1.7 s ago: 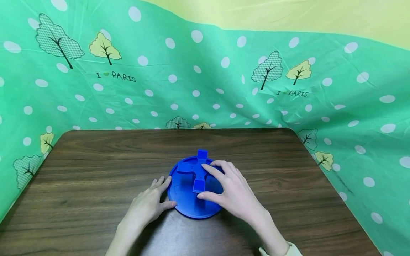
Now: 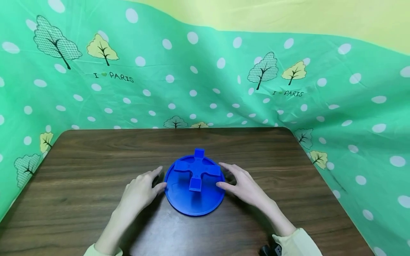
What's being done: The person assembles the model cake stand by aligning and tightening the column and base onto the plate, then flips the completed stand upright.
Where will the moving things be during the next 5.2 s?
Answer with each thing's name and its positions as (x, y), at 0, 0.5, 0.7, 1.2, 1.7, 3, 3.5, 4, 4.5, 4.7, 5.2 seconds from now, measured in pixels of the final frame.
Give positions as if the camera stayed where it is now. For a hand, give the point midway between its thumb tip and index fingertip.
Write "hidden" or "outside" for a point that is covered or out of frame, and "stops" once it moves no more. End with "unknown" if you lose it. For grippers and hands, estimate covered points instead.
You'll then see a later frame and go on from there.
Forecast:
blue plastic cake stand: (195, 183) (195, 183) (195, 183) (195, 183) (195, 184) (196, 180) (197, 175) (197, 169) (197, 166) stops
left hand: (169, 177) (169, 174) (170, 176) (173, 180) (172, 181) (169, 176) (171, 169) (171, 161) (173, 159) stops
right hand: (224, 173) (225, 174) (224, 175) (223, 175) (226, 173) (229, 167) (228, 161) (232, 154) (232, 150) stops

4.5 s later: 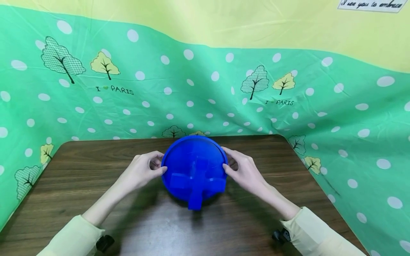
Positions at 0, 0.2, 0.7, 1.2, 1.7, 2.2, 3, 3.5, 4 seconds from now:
right hand: (228, 156) (228, 156) (230, 156) (231, 158) (231, 159) (229, 160) (227, 166) (227, 169) (228, 173)

